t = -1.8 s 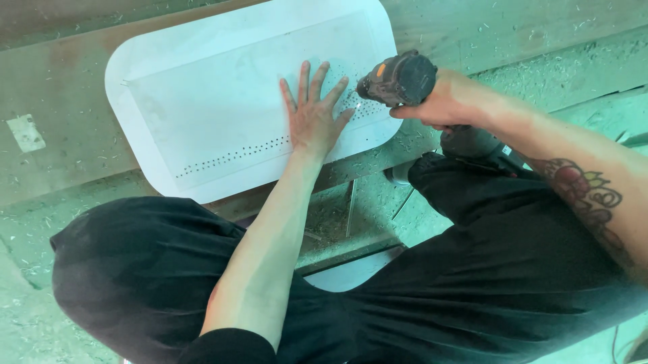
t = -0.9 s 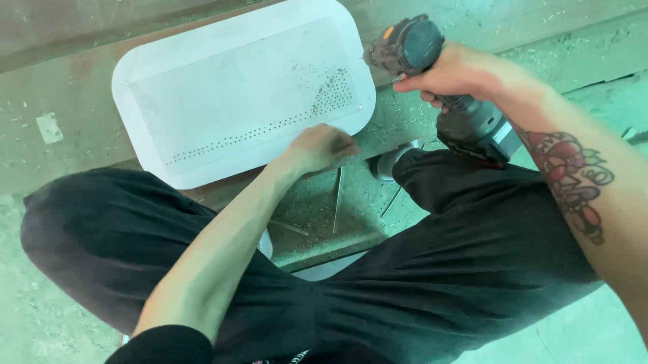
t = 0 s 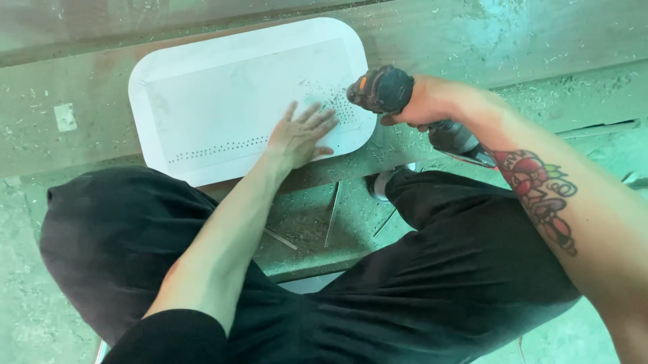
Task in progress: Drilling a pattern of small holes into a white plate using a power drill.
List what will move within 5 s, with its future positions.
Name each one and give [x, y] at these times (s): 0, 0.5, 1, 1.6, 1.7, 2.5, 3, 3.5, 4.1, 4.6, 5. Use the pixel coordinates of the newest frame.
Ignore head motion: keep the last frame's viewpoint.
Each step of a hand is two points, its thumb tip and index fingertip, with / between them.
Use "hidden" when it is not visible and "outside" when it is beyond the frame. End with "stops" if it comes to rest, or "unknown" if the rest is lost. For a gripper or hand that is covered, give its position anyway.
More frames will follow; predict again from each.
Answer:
dark cordless power drill: [393, 97] [388, 90] [384, 103] [387, 102] [387, 102] [388, 103] [387, 103] [377, 97] stops
left hand: [337, 149]/[336, 119] [338, 134]/[335, 106] [338, 135]/[330, 104] [339, 133]/[331, 103] stops
right hand: [380, 114]/[401, 116] [375, 111]/[394, 119] [365, 116]/[386, 128] [379, 126]/[375, 110] [370, 111]/[383, 120] [371, 111]/[385, 119] [369, 113]/[386, 127] [373, 124]/[384, 131] [368, 125]/[371, 120] [366, 130]/[366, 113] [359, 129]/[355, 102]

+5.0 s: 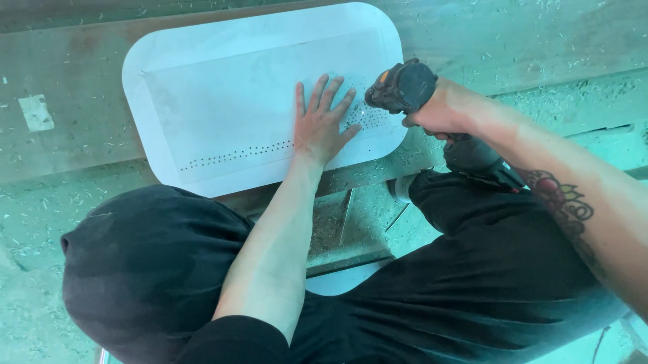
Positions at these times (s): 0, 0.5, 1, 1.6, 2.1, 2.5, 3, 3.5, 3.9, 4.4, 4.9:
dark cordless power drill: [414, 95] [421, 91] [430, 91] [523, 69] [470, 94] [443, 93] [418, 99] [422, 100] [422, 99] [418, 96] [416, 92]
left hand: [360, 126]/[355, 92] [360, 126]/[355, 92] [361, 126]/[356, 90] [368, 129]/[344, 87] [355, 132]/[343, 112] [343, 117]/[324, 84] [352, 120]/[343, 95] [351, 120]/[343, 95] [351, 120]/[344, 96] [353, 120]/[344, 96] [357, 122]/[346, 97]
right hand: [393, 126]/[387, 94] [391, 105]/[412, 118] [414, 115]/[429, 123] [481, 89]/[482, 101] [442, 110]/[469, 122] [422, 115]/[450, 132] [413, 125]/[406, 106] [404, 121]/[429, 138] [405, 116]/[427, 133] [405, 121]/[397, 107] [399, 108]/[411, 120]

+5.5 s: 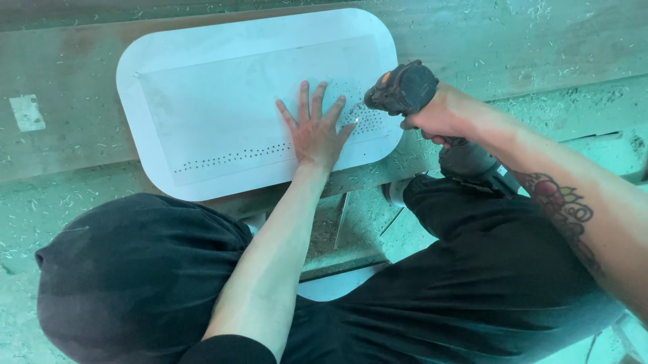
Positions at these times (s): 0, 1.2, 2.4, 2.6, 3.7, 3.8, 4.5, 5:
dark cordless power drill: [414, 97] [417, 99] [440, 83] [430, 86] [419, 88] [419, 88] [416, 93] [414, 90]
left hand: [354, 125]/[343, 101] [354, 124]/[345, 100] [365, 117]/[349, 102] [353, 123]/[337, 85] stops
right hand: [397, 116]/[409, 127] [382, 115]/[407, 124] [416, 113]/[419, 113] [410, 111]/[423, 117] [408, 114]/[419, 118] [409, 113]/[421, 119] [402, 112]/[416, 119] [397, 110]/[415, 118]

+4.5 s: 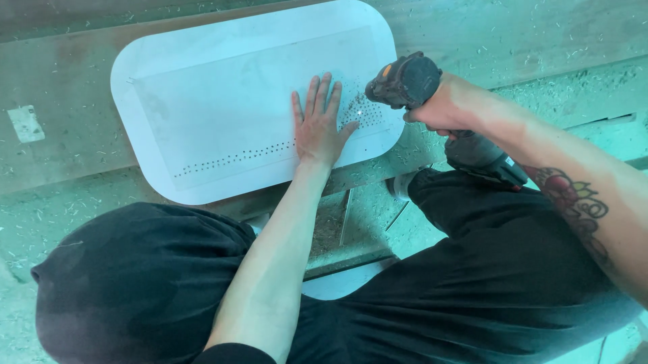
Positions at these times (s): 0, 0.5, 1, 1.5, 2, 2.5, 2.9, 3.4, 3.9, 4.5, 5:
dark cordless power drill: [416, 89] [415, 86] [416, 88] [419, 90] [421, 89] [423, 91] [430, 82] [437, 74] [423, 79] [419, 80] [420, 84]
right hand: [402, 109]/[417, 116] [398, 108]/[415, 115] [393, 111]/[416, 118] [390, 111]/[416, 119] [393, 114]/[398, 102] [406, 115]/[395, 94] [414, 110]/[414, 110] [418, 104]/[416, 101] [410, 110]/[407, 108] stops

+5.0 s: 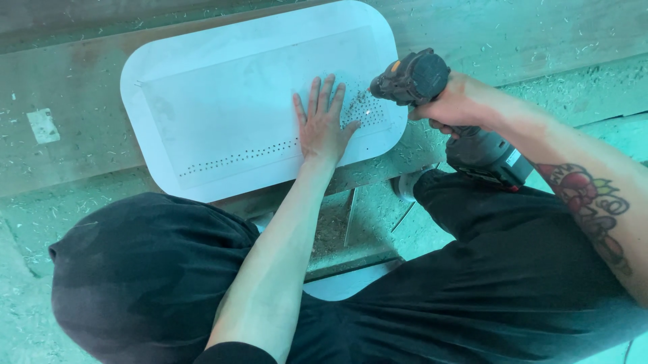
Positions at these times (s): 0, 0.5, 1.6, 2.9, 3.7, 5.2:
dark cordless power drill: [424, 87] [413, 78] [413, 82] [432, 75] [440, 84] [425, 87]
right hand: [415, 117]/[413, 115] [404, 112]/[399, 102] [396, 118]/[387, 93] [418, 106]/[420, 106] [427, 114]/[427, 113] [409, 106]/[421, 115]

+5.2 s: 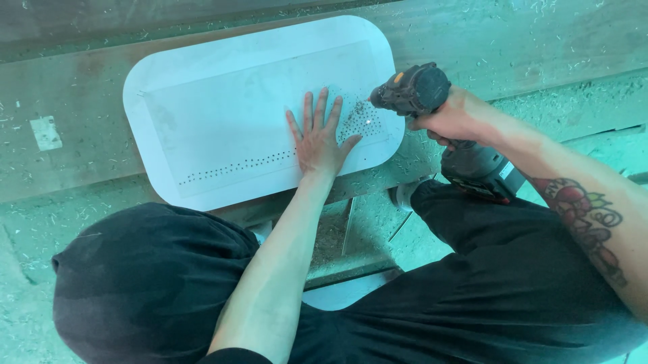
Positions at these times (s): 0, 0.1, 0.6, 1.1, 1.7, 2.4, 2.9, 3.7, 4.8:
dark cordless power drill: [425, 98] [426, 98] [426, 96] [417, 94] [412, 90] [418, 91] [417, 97] [426, 90] [427, 88]
left hand: [361, 135]/[342, 98] [361, 136]/[342, 98] [361, 135]/[342, 98] [361, 137]/[342, 97] [363, 136]/[344, 99] [364, 137]/[345, 100] [365, 137]/[346, 99] [364, 135]/[344, 100] [371, 130]/[359, 88]
right hand: [410, 116]/[421, 125] [411, 116]/[421, 125] [410, 116]/[421, 124] [411, 120]/[415, 121] [413, 119]/[421, 125] [403, 114]/[421, 122] [393, 125]/[387, 91] [402, 110]/[420, 118] [398, 104]/[416, 116]

